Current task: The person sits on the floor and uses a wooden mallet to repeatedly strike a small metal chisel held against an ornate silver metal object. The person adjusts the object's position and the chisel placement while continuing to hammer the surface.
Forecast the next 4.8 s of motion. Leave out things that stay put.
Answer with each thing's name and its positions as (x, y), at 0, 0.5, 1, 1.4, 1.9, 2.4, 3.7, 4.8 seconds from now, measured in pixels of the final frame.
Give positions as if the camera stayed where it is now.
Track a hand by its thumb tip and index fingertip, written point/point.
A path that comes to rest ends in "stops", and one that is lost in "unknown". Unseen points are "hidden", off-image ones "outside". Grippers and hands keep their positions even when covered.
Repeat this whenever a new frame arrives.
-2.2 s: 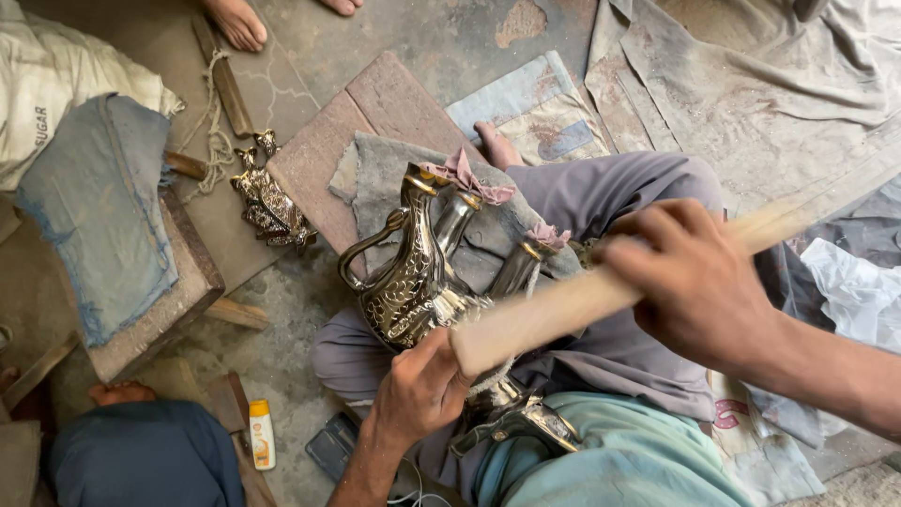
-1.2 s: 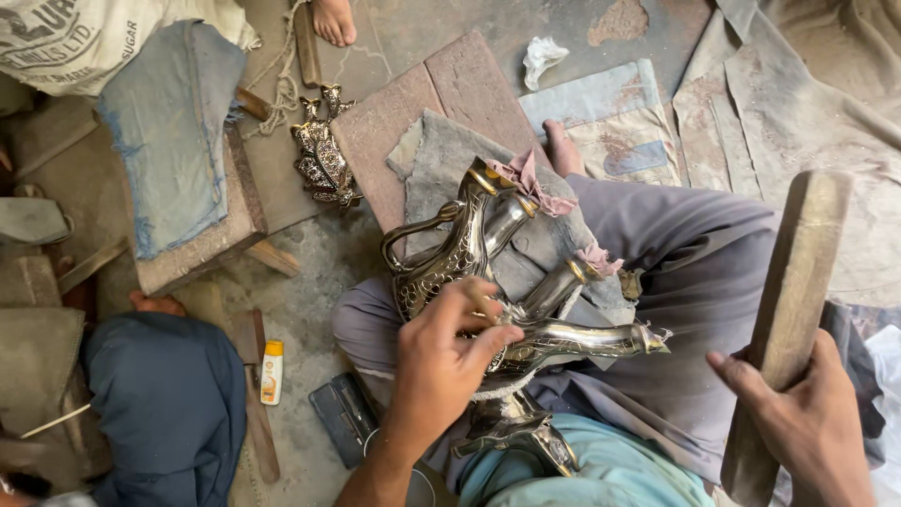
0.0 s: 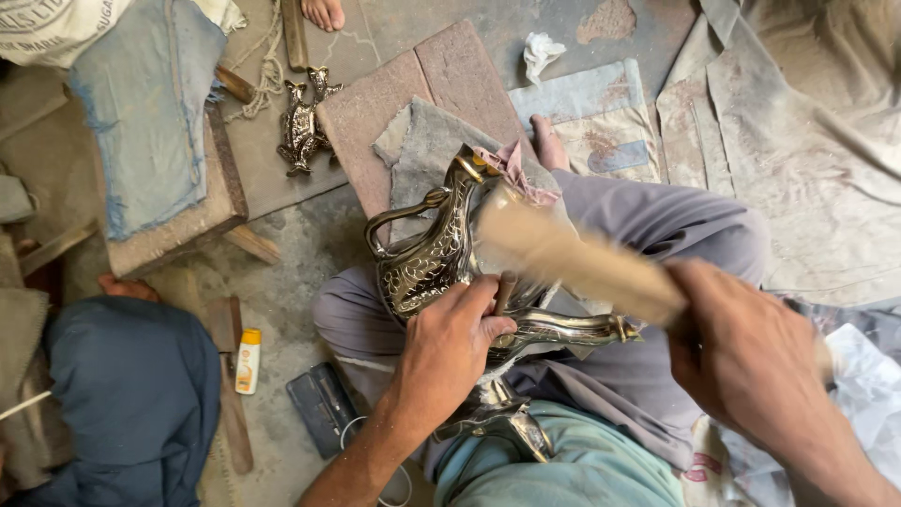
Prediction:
wooden mallet bar: (648, 293) (624, 286) (671, 258) (691, 263) (621, 315) (657, 313) (691, 329) (617, 312)
small metal chisel: (503, 296) (506, 300) (506, 303) (512, 304) (514, 312) (516, 317) (486, 284) (525, 276)
ornate silver cow statue: (459, 293) (454, 297) (446, 302) (446, 297) (441, 299) (441, 297) (444, 299) (455, 291)
left hand: (514, 323)/(500, 282) (510, 330)/(498, 290) (506, 332)/(500, 290) (499, 327)/(505, 292) (494, 328)/(513, 299) (491, 327)/(516, 303) (492, 310)/(485, 268) (510, 295)/(516, 264)
right hand: (677, 329)/(672, 273) (670, 337)/(671, 278) (641, 351)/(699, 316) (636, 350)/(695, 317) (641, 381)/(672, 334) (634, 392)/(685, 343) (625, 389)/(664, 362) (639, 398)/(662, 327)

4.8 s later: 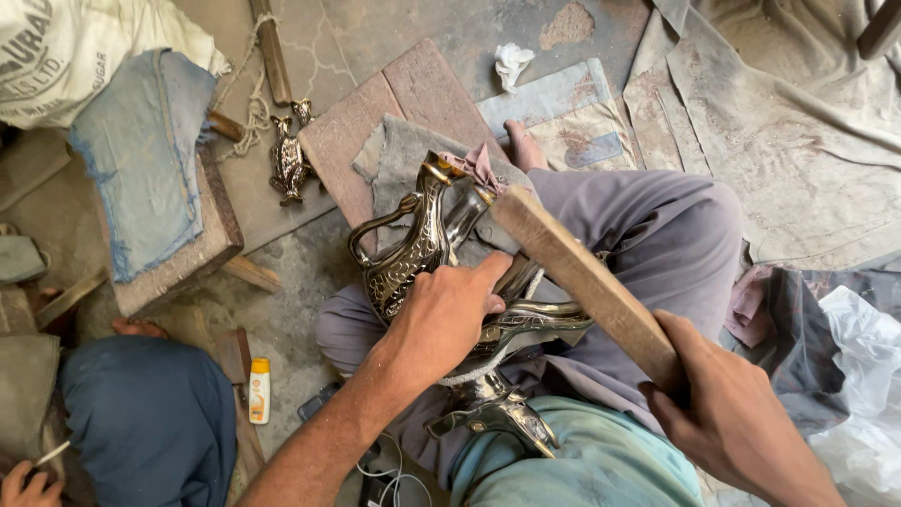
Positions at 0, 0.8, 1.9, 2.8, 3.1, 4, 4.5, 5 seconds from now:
wooden mallet bar: (608, 306) (592, 306) (627, 296) (614, 305) (638, 309) (591, 327) (624, 314) (633, 305)
small metal chisel: (512, 277) (510, 283) (515, 297) (513, 308) (518, 311) (501, 327) (510, 324) (509, 324)
left hand: (500, 298)/(503, 267) (500, 306)/(506, 273) (504, 319)/(514, 281) (505, 332)/(512, 294) (497, 327)/(517, 294) (481, 337)/(513, 299) (490, 340)/(511, 308) (492, 341)/(508, 308)
right hand: (639, 388)/(654, 315) (629, 389)/(634, 311) (636, 390)/(657, 320) (620, 383)/(637, 331) (628, 372)/(659, 331) (633, 379)/(639, 332) (625, 365)/(652, 324) (636, 348)/(664, 316)

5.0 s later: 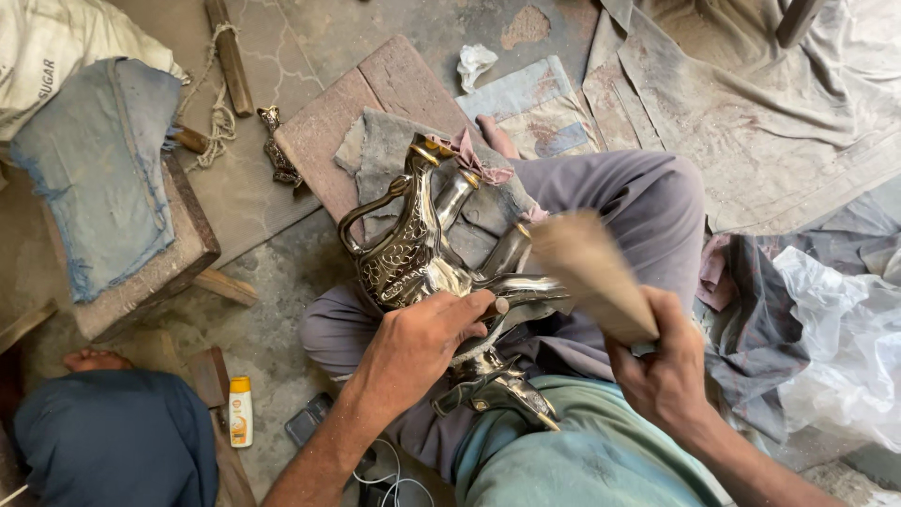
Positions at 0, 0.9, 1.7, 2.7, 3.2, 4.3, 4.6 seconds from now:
wooden mallet bar: (605, 284) (548, 302) (482, 348) (668, 158) (660, 117) (591, 159) (579, 134)
small metal chisel: (493, 310) hidden hidden (377, 347) (414, 229) (451, 208) (445, 213)
ornate silver cow statue: (436, 284) (420, 298) (425, 293) (437, 288) (440, 276) (444, 282) (443, 283)
left hand: (477, 329)/(490, 293) (463, 340)/(465, 322) (477, 363)/(450, 333) (400, 343)/(368, 329) (436, 238)/(413, 214) (456, 232)/(442, 206) (449, 235)/(443, 206)
right hand: (612, 325)/(634, 291) (629, 306)/(606, 271) (547, 299)/(519, 281) (650, 270)/(683, 245) (630, 194)/(648, 151) (639, 186)/(614, 146) (615, 181)/(596, 139)

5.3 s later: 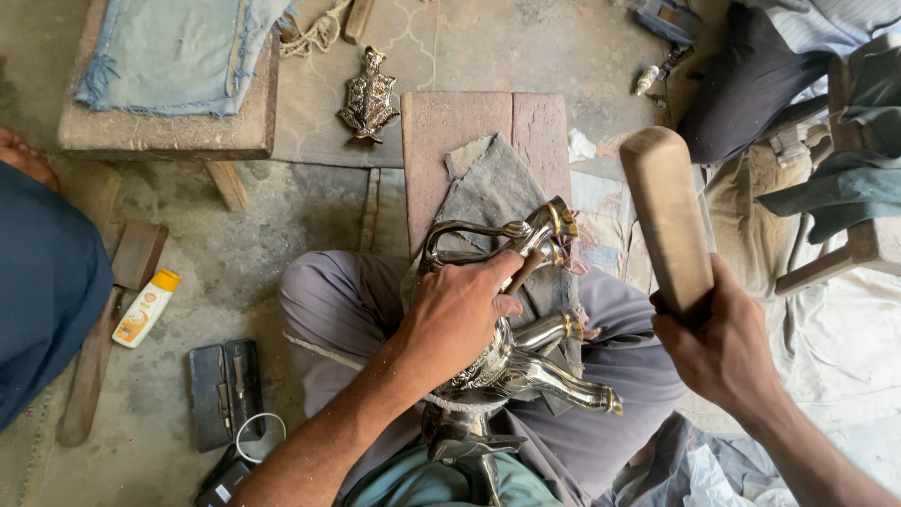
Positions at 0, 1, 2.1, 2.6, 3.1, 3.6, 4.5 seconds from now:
wooden mallet bar: (676, 239) (630, 232) (642, 284) (644, 291) (610, 297) (645, 304) (608, 349)
small metal chisel: (521, 275) (496, 283) (488, 298) (492, 308) (485, 314) (479, 320) hidden
ornate silver cow statue: (479, 331) (484, 324) (489, 328) (491, 324) (486, 321) (481, 324) (475, 312)
left hand: (520, 305)/(520, 268) (513, 306)/(493, 282) (510, 313)/(491, 297) (508, 323)/(489, 313) (492, 330)/(477, 317) (499, 327)/(486, 309) (494, 335)/(480, 320)
right hand: (666, 311)/(680, 272) (699, 281)/(694, 260) (679, 298)/(671, 280) (670, 312)/(662, 280) (667, 340)/(673, 281) (679, 329)/(683, 280) (685, 367)/(686, 309)

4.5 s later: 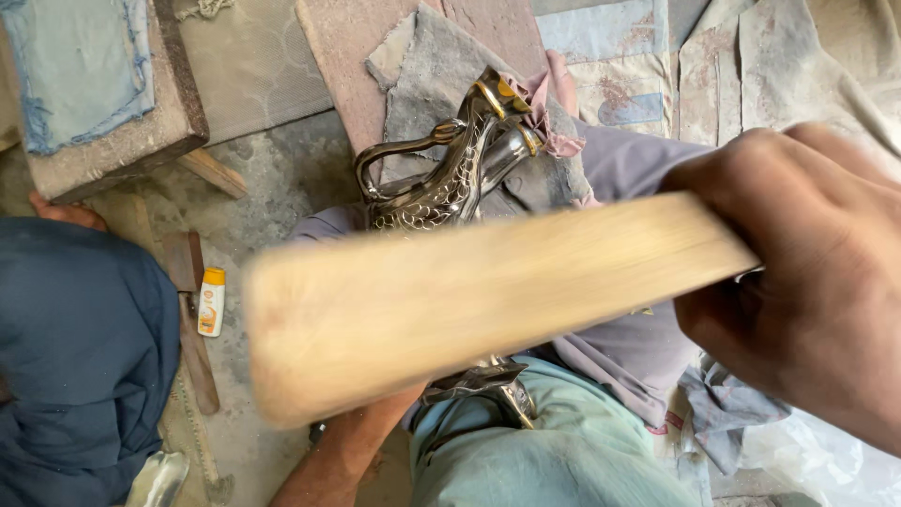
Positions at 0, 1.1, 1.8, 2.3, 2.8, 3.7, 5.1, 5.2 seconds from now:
wooden mallet bar: (577, 275) (675, 238) (694, 247) (638, 307) (622, 298) (606, 312) (702, 280) (719, 271)
small metal chisel: hidden (499, 267) (518, 267) (524, 278) (530, 289) (539, 298) (460, 238) (477, 252)
ornate silver cow statue: (450, 253) (480, 272) stops
left hand: (466, 278)/(449, 265) (509, 281)/(503, 244) (516, 293)/(518, 250) (512, 294)/(534, 257) (511, 303)/(535, 267) (502, 301)/(543, 277) (488, 266)/(475, 242) (498, 279)/(483, 247)
right hand: (692, 273)/(674, 197) (709, 270)/(722, 219) (698, 303)/(720, 254) (668, 345)/(674, 292) (647, 354)/(675, 307) (626, 373)/(654, 329) (652, 362)/(698, 337) (658, 356)/(714, 301)

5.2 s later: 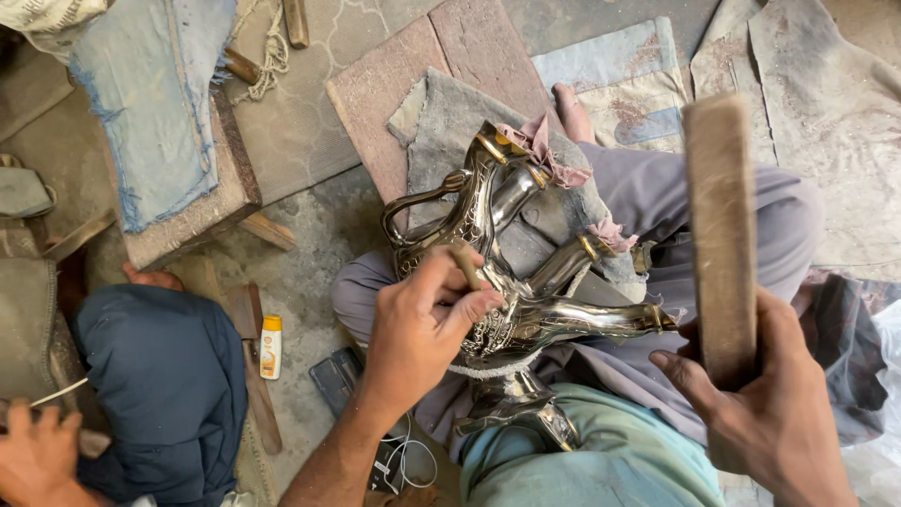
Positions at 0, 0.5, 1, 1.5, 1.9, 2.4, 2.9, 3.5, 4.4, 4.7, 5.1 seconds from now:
wooden mallet bar: (725, 268) (663, 273) (670, 216) (657, 299) (670, 266) (628, 314) (702, 294) (751, 217) (586, 279) (601, 294) (597, 295)
small metal chisel: (472, 270) (488, 281) (491, 287) (502, 290) (518, 289) (530, 312) (435, 284) (487, 301) (489, 294) (485, 302) (490, 309)
left hand: (492, 294)/(478, 265) (508, 294)/(490, 264) (508, 301)/(495, 264) (515, 307)/(506, 268) (519, 313)/(512, 273) (495, 329)/(534, 287) (472, 300)/(457, 282) (498, 318)/(488, 282) (502, 315)/(491, 286) (503, 318)/(492, 293) (506, 324)/(495, 294)
right hand: (669, 359)/(726, 298) (683, 301)/(689, 239) (680, 283)/(723, 234) (688, 336)/(692, 283) (662, 335)/(708, 301) (658, 359)/(684, 316) (651, 363)/(687, 351) (639, 317)/(664, 300) (629, 347)/(662, 307) (658, 345)/(674, 298) (654, 366)/(667, 305)

